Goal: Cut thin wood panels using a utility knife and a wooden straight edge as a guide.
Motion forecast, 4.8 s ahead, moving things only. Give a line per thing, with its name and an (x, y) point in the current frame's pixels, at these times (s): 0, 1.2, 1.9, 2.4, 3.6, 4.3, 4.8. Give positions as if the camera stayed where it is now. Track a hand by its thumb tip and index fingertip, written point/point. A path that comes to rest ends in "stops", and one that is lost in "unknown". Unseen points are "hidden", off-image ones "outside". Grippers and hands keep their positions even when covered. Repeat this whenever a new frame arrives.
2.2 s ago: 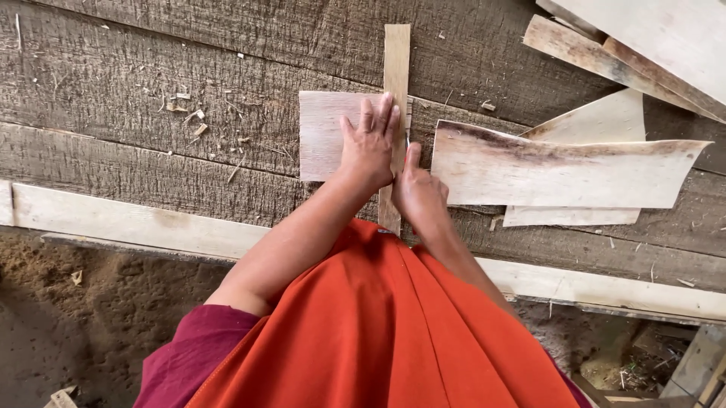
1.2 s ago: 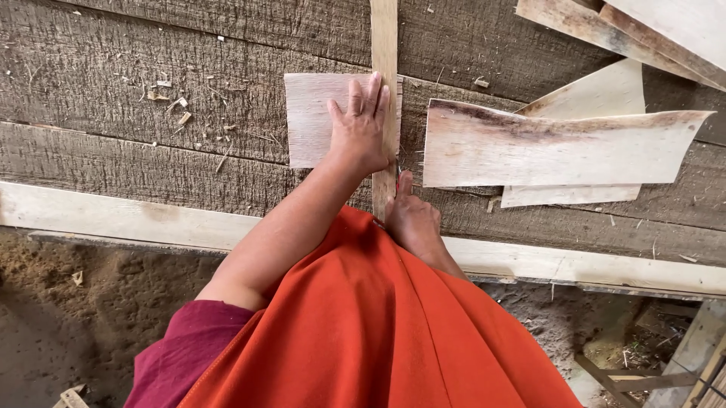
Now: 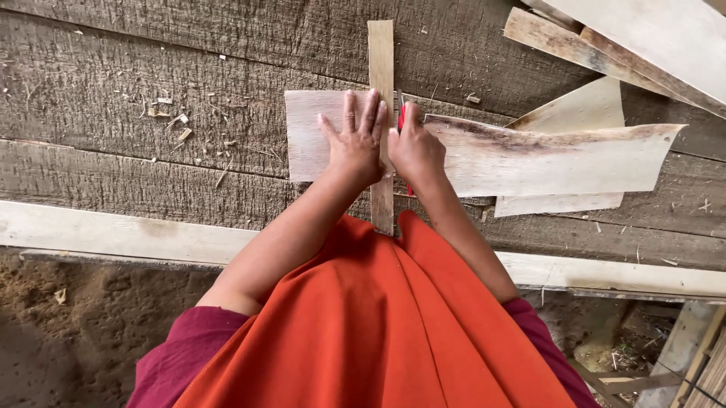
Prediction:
red utility knife: (405, 138) (399, 176) (401, 210) (404, 143) (400, 186) (405, 144) (401, 143)
right hand: (393, 132)/(405, 111) (396, 185)/(406, 157) (390, 217)/(404, 194) (391, 136)/(406, 115) (393, 184)/(410, 172) (397, 147)/(410, 124) (388, 146)/(400, 125)

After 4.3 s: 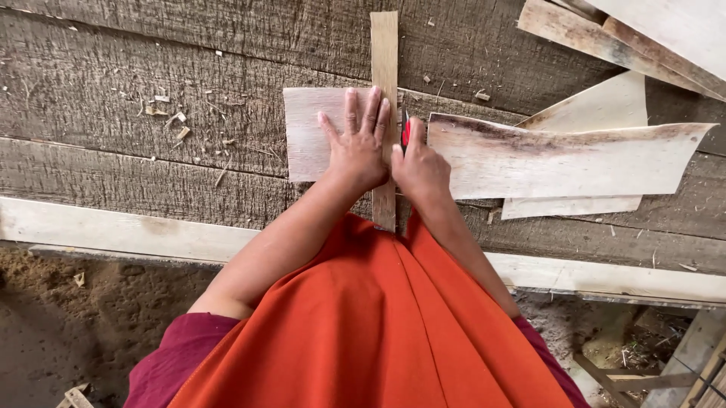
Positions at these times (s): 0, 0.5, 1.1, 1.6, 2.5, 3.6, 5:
small pinkish wood panel: (339, 135) (339, 135) (339, 135) (337, 135) (328, 154) (332, 160) (371, 151)
wooden straight edge: (385, 124) (385, 124) (385, 124) (383, 124) (382, 125) (412, 123) (407, 136)
red utility knife: (406, 145) (403, 144) (400, 202) (402, 166) (405, 145) (408, 184) (408, 184)
left hand: (375, 165)/(385, 105) (383, 160)/(383, 104) (390, 173)/(385, 103) (385, 144)/(380, 90) (367, 114)/(365, 112) (369, 112)/(368, 107) (311, 130)/(289, 98)
right hand: (398, 148)/(412, 123) (388, 148)/(401, 125) (391, 216)/(408, 190) (377, 170)/(404, 160) (365, 161)/(394, 126) (380, 143)/(382, 152) (425, 134)/(424, 135)

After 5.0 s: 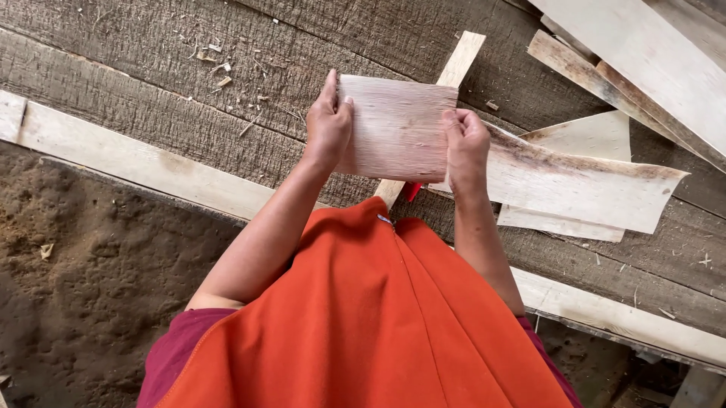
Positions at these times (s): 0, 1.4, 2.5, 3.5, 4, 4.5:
small pinkish wood panel: (395, 128) (167, 31) (7, 29) (3, 24) (22, 30) (22, 33)
left hand: (345, 100)/(332, 70) (94, 19)/outside outside outside (1, 52)/outside (8, 56)/outside
right hand: (447, 113)/(445, 116) (207, 49)/(221, 41) (18, 42)/(35, 31) outside/(25, 14) (30, 42)/(52, 14) (24, 40)/outside

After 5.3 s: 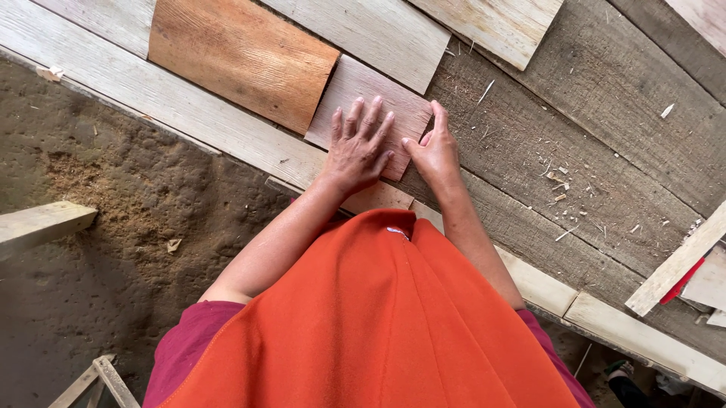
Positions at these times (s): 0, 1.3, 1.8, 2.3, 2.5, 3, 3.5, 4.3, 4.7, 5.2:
small pinkish wood panel: (369, 117) (373, 134) stops
wooden straight edge: (689, 253) (689, 253) (689, 253) (689, 253) (689, 253) (689, 253) (699, 254) outside (725, 247) (717, 251)
red utility knife: (683, 280) (683, 280) (683, 280) (683, 280) (683, 280) (683, 280) (713, 274) outside outside (720, 289)
long wood panel with dark wavy edge: (708, 281) (708, 281) (708, 281) (708, 281) (708, 281) (706, 274) (701, 239) (596, 201) (571, 188) (598, 199)
left hand: (392, 156)/(392, 118) (406, 111)/(407, 76) (459, 178)/(483, 145) (635, 274)/(661, 254) (657, 280)/(672, 259) outside outside (668, 218)/(657, 214) (603, 191)/(587, 169) (626, 208)/(623, 177)
right hand: (407, 142)/(431, 103) (417, 106)/(437, 82) (471, 168)/(484, 151) (653, 268)/(669, 260) (684, 295)/(704, 288) (716, 292)/outside (686, 279)/(712, 271) (704, 245)/(696, 247) (687, 263)/(713, 261) (697, 275)/(725, 270)

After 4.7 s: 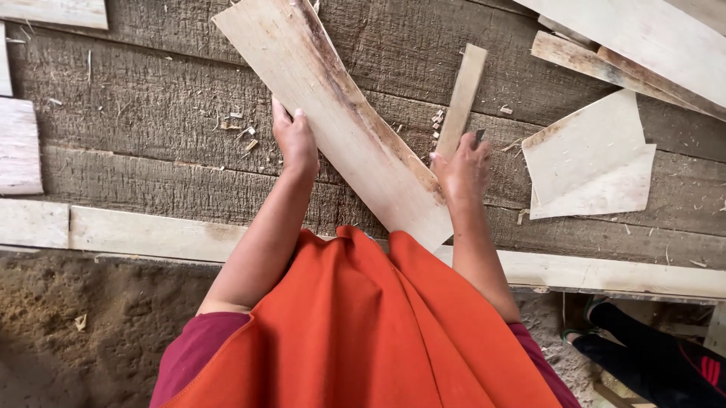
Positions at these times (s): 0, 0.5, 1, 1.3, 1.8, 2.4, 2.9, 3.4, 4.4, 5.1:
red utility knife: (472, 153) (468, 172) (459, 160) (462, 144) (417, 142) (298, 129) (73, 98) outside (8, 67) (153, 91)
long wood panel with dark wavy edge: (340, 122) (346, 123) (358, 127) (354, 126) (345, 117) (356, 115) stops
pale rectangular wood panel: (5, 62) (5, 62) (5, 62) (5, 62) (5, 62) (5, 62) (5, 62) (5, 62) (3, 58) (85, 53)
left hand: (297, 112)/(273, 95) (305, 120)/(270, 88) (325, 123)/(293, 87) (317, 121)/(286, 89) (311, 125)/(274, 92) (243, 139)/(215, 116) (41, 112)/(3, 88) outside outside (69, 81)/(30, 73)
right hand: (435, 156)/(463, 144) (462, 166)/(481, 149) (437, 159)/(464, 151) (450, 150)/(459, 141) (407, 143)/(415, 132) (297, 123)/(301, 117) (75, 89)/(74, 82) (7, 47)/(23, 42) (19, 50)/(44, 47) (159, 77)/(179, 59)

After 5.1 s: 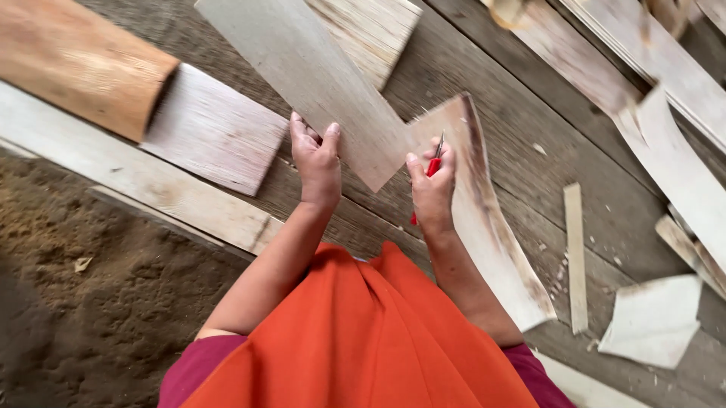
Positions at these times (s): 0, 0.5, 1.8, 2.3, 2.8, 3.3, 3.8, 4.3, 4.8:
red utility knife: (429, 179) (496, 241) (507, 248) (507, 247) (521, 248) (518, 249) (546, 212) (492, 116) (494, 113)
pale rectangular wood panel: (306, 77) (452, 161) (465, 164) (468, 166) (475, 183) (477, 182) (472, 177) stops
left hand: (331, 123)/(299, 101) (445, 206)/(436, 190) (443, 165)/(442, 166) (473, 193)/(476, 157) (478, 193)/(478, 156) (485, 208)/(486, 156) (477, 209)/(488, 149) (482, 210)/(481, 145) (482, 211)/(482, 141)
right hand: (413, 156)/(431, 146) (461, 239)/(494, 201) (465, 236)/(500, 203) (461, 237)/(500, 202) (495, 248)/(517, 217) (502, 241)/(516, 217) (535, 197)/(540, 185) (484, 113)/(492, 109) (488, 112)/(494, 109)

